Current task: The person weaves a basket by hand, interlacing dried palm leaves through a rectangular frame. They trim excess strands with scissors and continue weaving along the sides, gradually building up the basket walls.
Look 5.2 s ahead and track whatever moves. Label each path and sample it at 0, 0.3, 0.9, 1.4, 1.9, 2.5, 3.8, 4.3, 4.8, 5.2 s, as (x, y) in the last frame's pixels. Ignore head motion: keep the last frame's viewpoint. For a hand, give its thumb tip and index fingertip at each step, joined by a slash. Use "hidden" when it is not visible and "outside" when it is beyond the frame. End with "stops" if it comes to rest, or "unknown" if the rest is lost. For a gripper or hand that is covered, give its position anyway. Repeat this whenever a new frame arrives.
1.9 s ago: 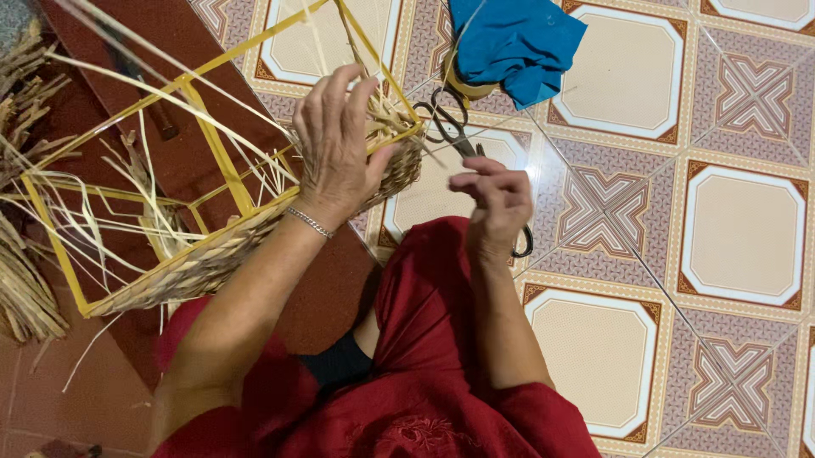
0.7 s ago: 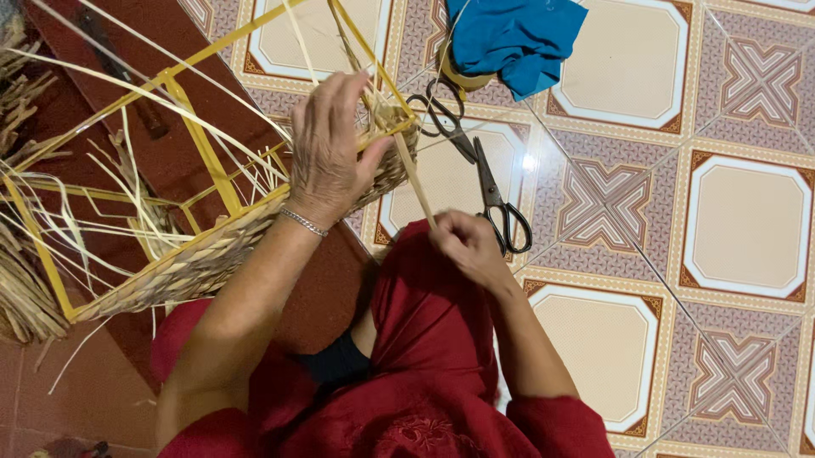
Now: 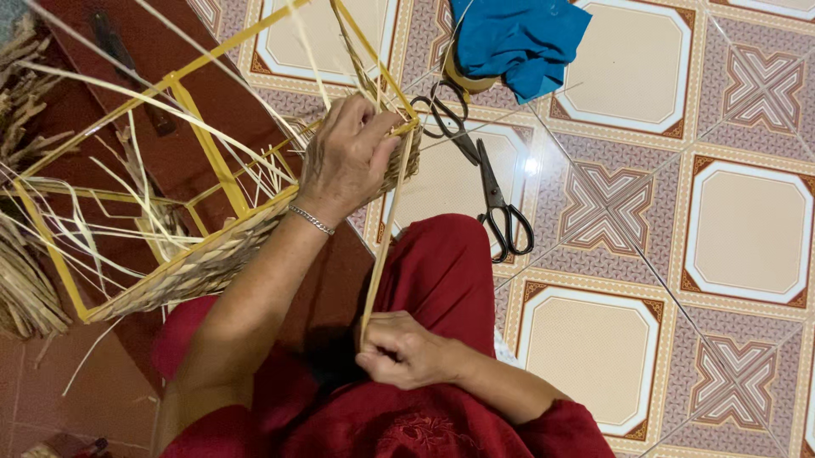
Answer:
woven basket with yellow rectangular frame: (219, 172) (215, 178) (215, 174) (218, 174) (240, 172) (234, 165) (245, 154) (301, 164) (248, 157) (248, 169)
left hand: (396, 142)/(397, 118) (402, 147)/(388, 131) (379, 134)/(384, 122) (383, 135)/(383, 130) (220, 258)/(222, 255) (114, 260)/(133, 256) (69, 188)/(100, 207) unknown
right hand: (364, 358)/(381, 358) (410, 196)/(426, 170) (410, 157)/(412, 125) (435, 89)/(429, 103) (429, 85)/(434, 77) (420, 50)/(416, 62) outside outside (397, 58)/(389, 46) (488, 180)/(503, 162)

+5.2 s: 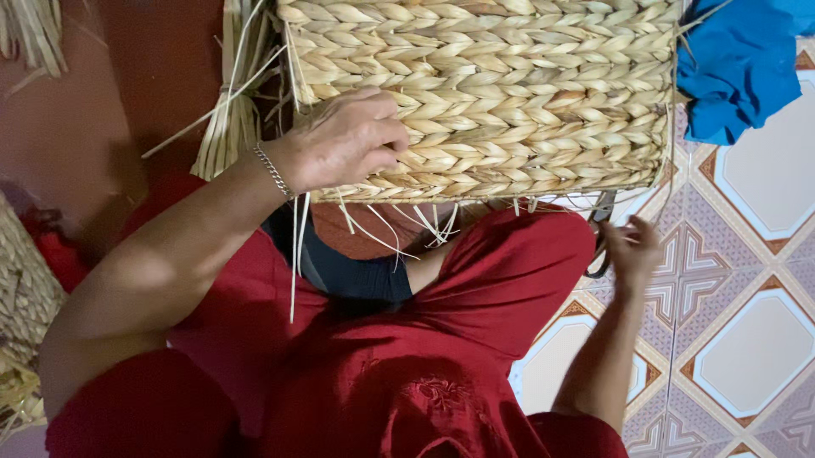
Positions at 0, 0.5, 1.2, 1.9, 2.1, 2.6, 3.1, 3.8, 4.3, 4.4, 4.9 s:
woven basket with yellow rectangular frame: (481, 95) (476, 83) (476, 83) (476, 83) (476, 83) (476, 83) (476, 83) (473, 86) (478, 102) (477, 103) (473, 110)
large black-handled scissors: (600, 226) (605, 222) (630, 257) (437, 204) (439, 210) (428, 200) (576, 224) (656, 243) (669, 264) stops
left hand: (395, 159)/(393, 150) (374, 126)/(393, 109) (376, 118)/(378, 117) (378, 128)/(375, 122) (376, 128)/(373, 125) (386, 127)/(384, 126) outside (294, 24)/(289, 39) (295, 3)/(296, 20) outside/(304, 14) outside/(311, 9)
right hand: (610, 214)/(634, 205) (595, 222)/(620, 225) (634, 255)/(635, 248) (479, 238)/(480, 185) (475, 241)/(480, 188) (465, 225)/(463, 169) (580, 223)/(597, 191) (617, 247)/(647, 241) (667, 225)/(664, 220) (698, 204)/(684, 194) (623, 184)/(663, 143)

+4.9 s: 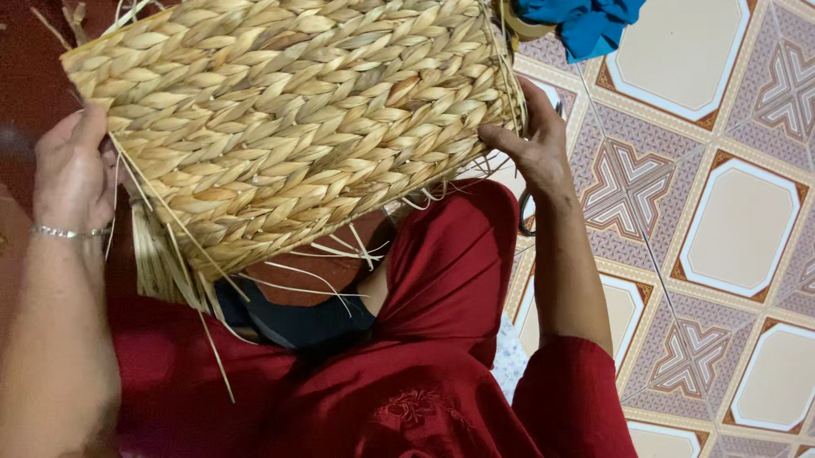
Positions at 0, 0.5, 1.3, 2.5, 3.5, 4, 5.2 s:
woven basket with yellow rectangular frame: (303, 127) (320, 112) (320, 112) (320, 112) (337, 81) (337, 69) (331, 74)
large black-handled scissors: (527, 210) (527, 210) (588, 193) (513, 191) (545, 188) (530, 195) (530, 195)
left hand: (99, 93)/(123, 100) (178, 113)/(178, 123) (467, 125)/(462, 136) (488, 123)/(481, 127) (136, 159)/(145, 186) (145, 139)/(150, 142) (140, 126)/(145, 116)
right hand: (480, 132)/(506, 77) (578, 122)/(565, 108) (569, 206)/(587, 193) (501, 223)/(522, 178) (541, 195)/(557, 185) (518, 81)/(541, 49) outside

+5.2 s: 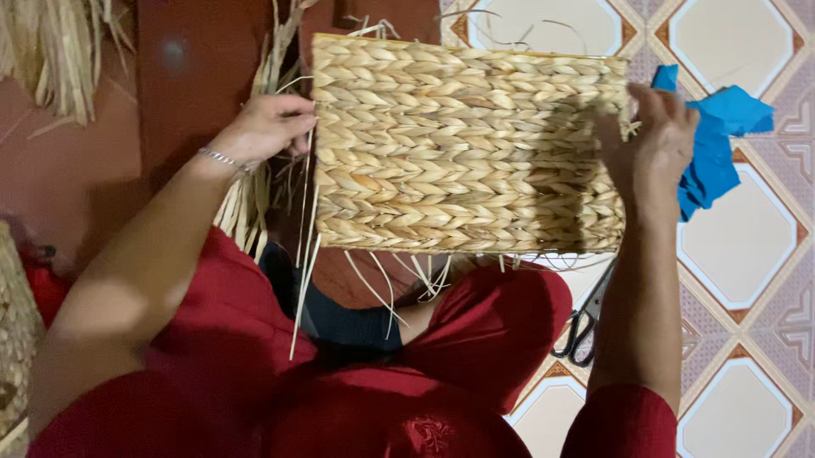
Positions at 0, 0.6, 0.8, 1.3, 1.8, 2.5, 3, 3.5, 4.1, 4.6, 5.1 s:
woven basket with yellow rectangular frame: (469, 150) (476, 139) (474, 139) (477, 137) (473, 131) (470, 129) (470, 127) (475, 127) (476, 129) (473, 132) (447, 155)
left hand: (316, 120)/(320, 112) (304, 88)/(312, 89) (318, 99)/(324, 97) (318, 124)/(317, 115) (308, 103)/(328, 106) (327, 197)/(319, 168) (319, 169)/(319, 164) (311, 207)/(312, 182) (300, 196)/(279, 192) (351, 202)/(350, 191) (298, 230)/(316, 201)
right hand: (607, 120)/(637, 94) (600, 105)/(612, 98) (601, 106)/(618, 89) (603, 110)/(612, 106) (601, 103)/(606, 111) (603, 111)/(604, 120) (600, 110)/(601, 116) (601, 109)/(605, 110) (601, 113)/(602, 115) (595, 110)/(615, 101) (673, 165)/(676, 148)

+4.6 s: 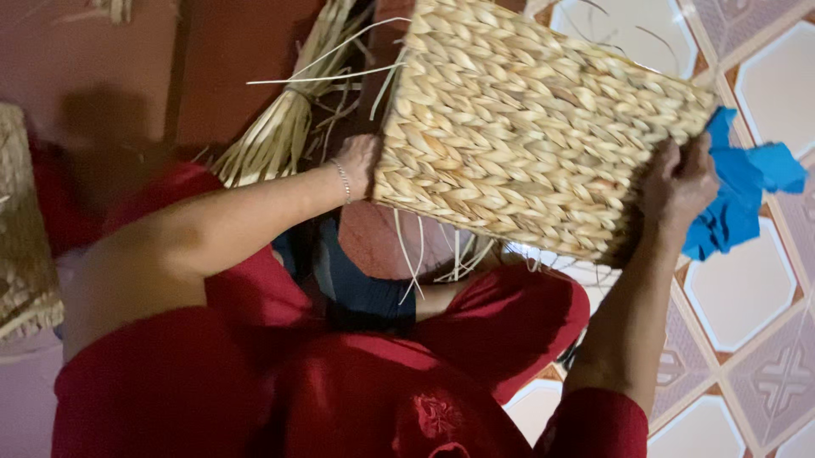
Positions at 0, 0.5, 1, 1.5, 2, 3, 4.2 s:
woven basket with yellow rectangular frame: (535, 127) (516, 154) (519, 131) (496, 132) (489, 124) (496, 126) (508, 130)
left hand: (401, 169)/(401, 158) (348, 185)/(371, 160) (352, 108)/(342, 88) (408, 53)/outside (487, 230)/(504, 201) (493, 278)/(516, 223) (475, 238)/(507, 192)
right hand: (674, 134)/(694, 130) (735, 206)/(738, 190) (612, 254)/(614, 243) (527, 267)/(527, 250) (548, 257)/(557, 234) (529, 260)/(536, 259) (504, 266)/(507, 258)

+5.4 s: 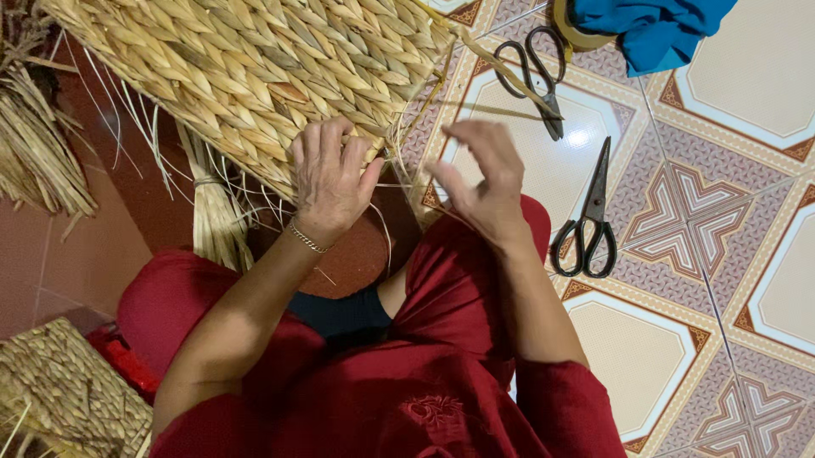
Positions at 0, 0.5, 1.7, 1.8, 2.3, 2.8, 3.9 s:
woven basket with yellow rectangular frame: (261, 66) (262, 71) (261, 66) (258, 70) (253, 71) (248, 66) (266, 44)
left hand: (380, 164)/(365, 145) (378, 164)/(363, 147) (376, 162)/(410, 112) (375, 159)/(409, 110) (357, 161)/(372, 94) (358, 161)/(380, 106) (293, 86)/(292, 60)
right hand: (411, 181)/(438, 122) (443, 106)/(438, 103) (447, 108)/(433, 103) (448, 117)/(435, 110) (421, 124)/(420, 122) (407, 115)/(421, 119) (428, 93)/(445, 61)

